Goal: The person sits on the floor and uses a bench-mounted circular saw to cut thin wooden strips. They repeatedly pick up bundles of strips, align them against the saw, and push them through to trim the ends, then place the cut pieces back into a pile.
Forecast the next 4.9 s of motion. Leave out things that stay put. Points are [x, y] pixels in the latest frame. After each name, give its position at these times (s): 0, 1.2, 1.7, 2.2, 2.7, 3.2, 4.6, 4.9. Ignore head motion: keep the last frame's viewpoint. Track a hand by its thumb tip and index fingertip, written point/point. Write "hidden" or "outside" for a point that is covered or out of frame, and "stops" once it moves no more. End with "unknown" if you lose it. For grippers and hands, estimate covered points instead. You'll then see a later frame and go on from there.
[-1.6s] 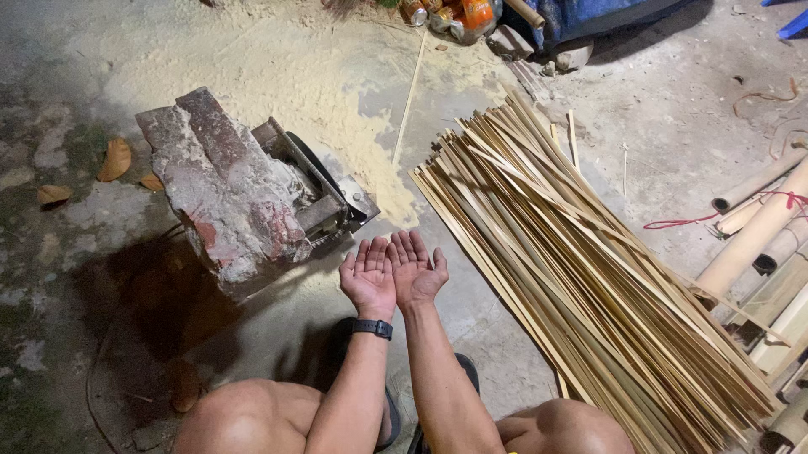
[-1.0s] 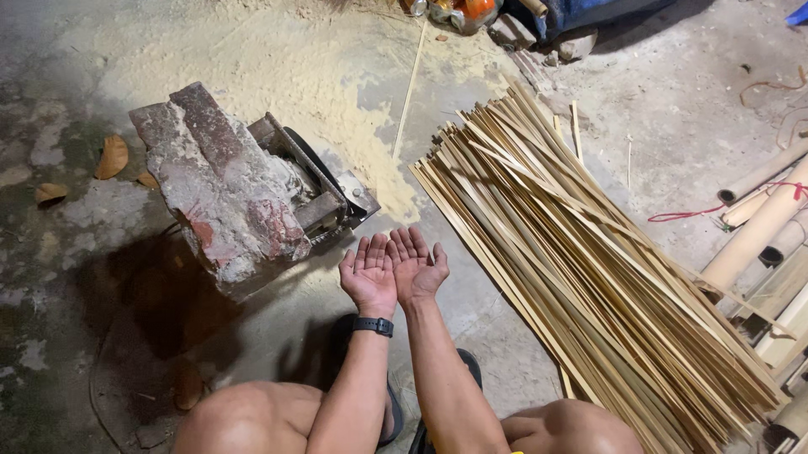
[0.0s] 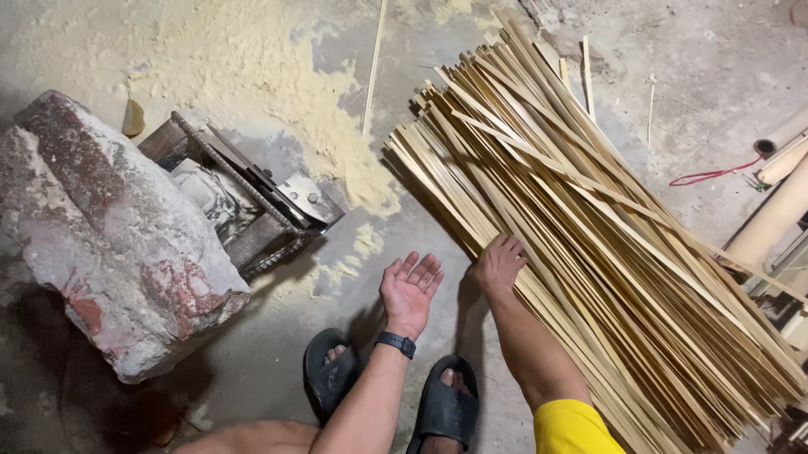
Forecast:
bundle of bamboo strips: [518, 288] [467, 292] [487, 309] [495, 308] [490, 313] [498, 310] [467, 302] [506, 336]
left hand: [397, 260]/[415, 255] [450, 252]/[441, 240] [450, 250]/[445, 247] [448, 247]/[447, 245] [441, 256]/[441, 255] [474, 258]/[475, 261] [446, 246]/[469, 243] [486, 304]/[491, 300]
right hand: [482, 264]/[506, 239] [469, 314]/[484, 307] [497, 279]/[523, 258] [484, 274]/[489, 285] [486, 276]/[497, 275] [522, 306]/[514, 303] [534, 433]/[524, 383] outside/[555, 423]

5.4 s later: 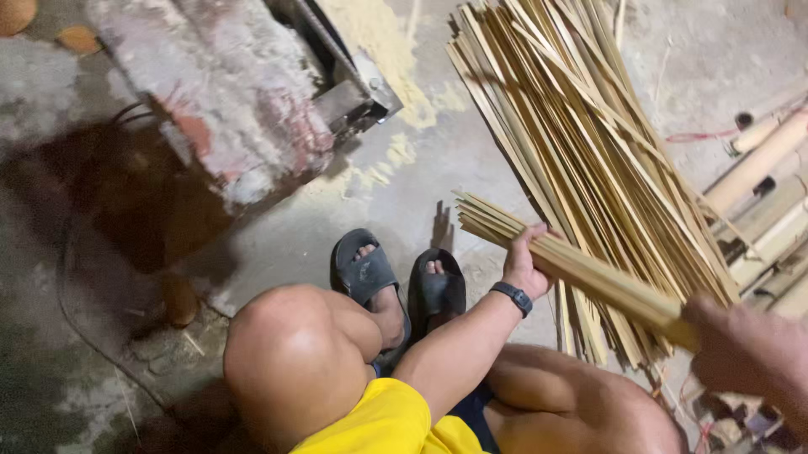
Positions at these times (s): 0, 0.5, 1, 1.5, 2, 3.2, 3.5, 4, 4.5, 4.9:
bundle of bamboo strips: [619, 290] [701, 310] [584, 355] [577, 430] [517, 361] [489, 275] [486, 250] [483, 253] [487, 247] [495, 245]
thin bamboo strip: hidden hidden hidden hidden hidden [526, 239] [523, 198] [520, 197] [536, 198] [530, 194]
left hand: [541, 226]/[546, 231] [531, 224]/[537, 227] [522, 211]/[521, 216] [463, 232]/[471, 236] [460, 242]/[462, 235] [481, 210]/[473, 199] [476, 191]/[471, 180] [473, 186]/[450, 186] [473, 181]/[467, 181] [482, 174]/[482, 174]
right hand: [701, 316]/[700, 314] [630, 284]/[642, 291] [594, 399]/[609, 386] [531, 382]/[547, 361] [508, 359]/[529, 346] [522, 236]/[520, 228] [517, 192]/[515, 172] [501, 169]/[499, 150] [526, 185]/[523, 169] [524, 197]/[524, 179]

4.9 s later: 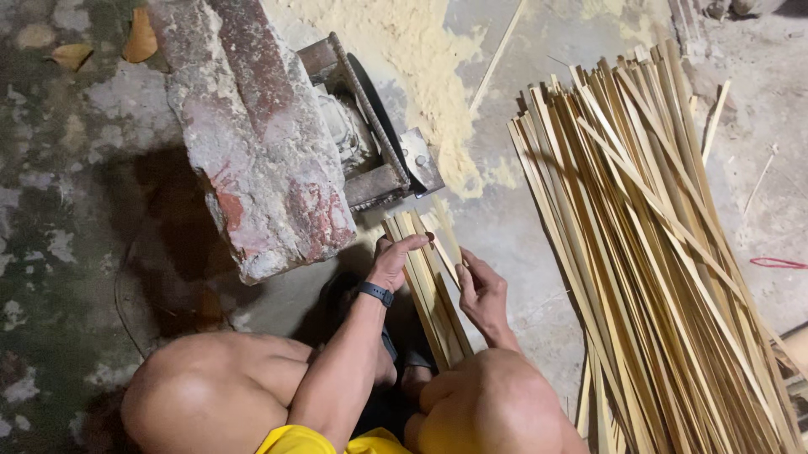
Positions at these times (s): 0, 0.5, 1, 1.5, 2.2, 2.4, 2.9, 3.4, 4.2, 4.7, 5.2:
thin bamboo strip: hidden hidden hidden [453, 280] [466, 273] [462, 273] [453, 256] [455, 266] hidden hidden hidden
left hand: [425, 239]/[428, 237] [420, 239]/[423, 232] [420, 234]/[425, 227] [423, 236]/[432, 224] [423, 235]/[423, 228] [419, 235]/[421, 229] [418, 234]/[419, 230] [418, 228]/[420, 223] [421, 229]/[422, 226] [425, 228]/[425, 227] [419, 230]/[405, 229]
right hand: [456, 268]/[458, 249] [438, 230]/[433, 218] [449, 242]/[446, 231] [452, 270]/[450, 264] [459, 269]/[460, 257] [455, 261]/[456, 247] [435, 229]/[433, 215] [450, 265]/[452, 248] [438, 235]/[433, 212] [446, 254]/[440, 233] [432, 237]/[427, 209]

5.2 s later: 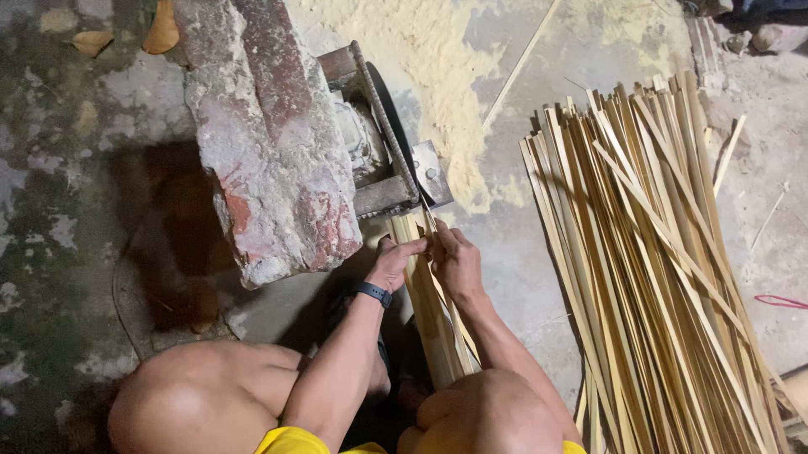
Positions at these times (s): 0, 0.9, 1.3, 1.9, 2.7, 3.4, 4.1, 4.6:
left hand: [425, 240]/[410, 237] [430, 249]/[426, 239] [420, 251]/[430, 228] [428, 245]/[426, 239] [424, 246]/[426, 244] stops
right hand: [441, 250]/[438, 221] [441, 244]/[437, 220] [448, 286]/[460, 264] [450, 278]/[452, 265] [443, 246]/[441, 234] [445, 248]/[443, 228] [451, 275]/[445, 260] [443, 246]/[441, 227]

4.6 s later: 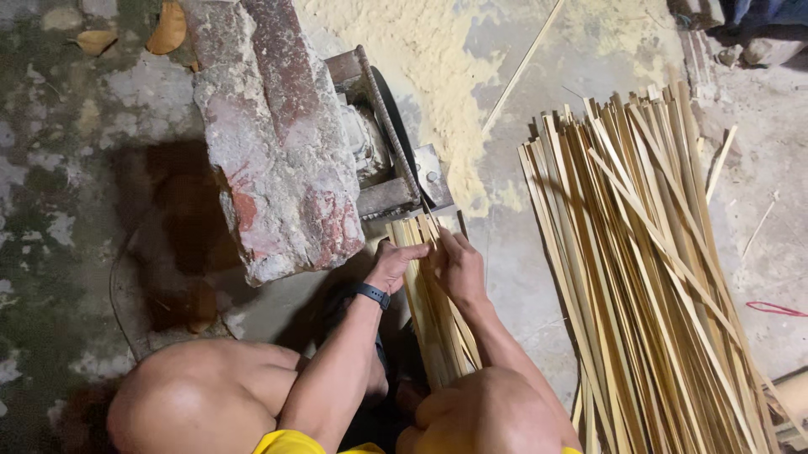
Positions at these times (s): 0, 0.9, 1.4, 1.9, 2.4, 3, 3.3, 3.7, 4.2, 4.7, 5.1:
left hand: [428, 248]/[428, 246] [426, 245]/[397, 243] [430, 247]/[430, 236] [423, 242]/[423, 242] [426, 242]/[389, 242] [427, 250]/[426, 247] [426, 246]/[423, 247] [430, 243]/[408, 242] [431, 246]/[432, 242] stops
right hand: [442, 246]/[440, 227] [438, 243]/[439, 221] [446, 281]/[447, 266] [450, 262]/[448, 248] [443, 244]/[440, 228] [443, 251]/[438, 237] [442, 247]/[439, 230] [449, 284]/[454, 262] [456, 284]/[456, 274] [466, 277]/[466, 265] [439, 292]/[441, 280]

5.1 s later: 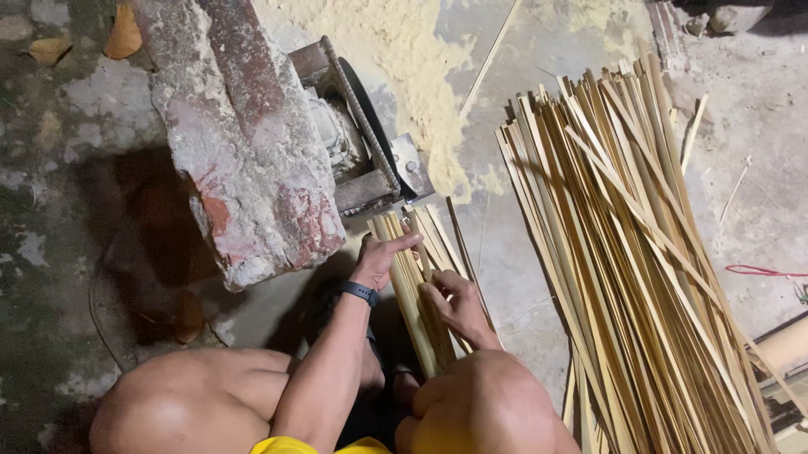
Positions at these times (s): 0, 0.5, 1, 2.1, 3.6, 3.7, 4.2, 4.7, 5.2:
thin bamboo strip: [432, 284] [446, 269] [438, 261] [437, 255] hidden hidden hidden hidden hidden
thin bamboo strip: hidden hidden hidden hidden hidden [430, 282] [443, 262] [436, 257] [469, 288]
left hand: [416, 238]/[414, 233] [410, 248]/[414, 240] [408, 241]/[378, 239] [407, 241]/[407, 239] [420, 241]/[391, 254] [420, 242]/[389, 255] [405, 242]/[404, 232] [408, 244]/[384, 237] [428, 235]/[425, 228]
right hand: [425, 286]/[427, 275] [439, 258]/[434, 247] [421, 225]/[419, 225] [416, 218]/[416, 223] [424, 282]/[428, 269] [425, 278]/[428, 269] [434, 249]/[430, 243] [419, 222]/[419, 236] [464, 284]/[463, 271]

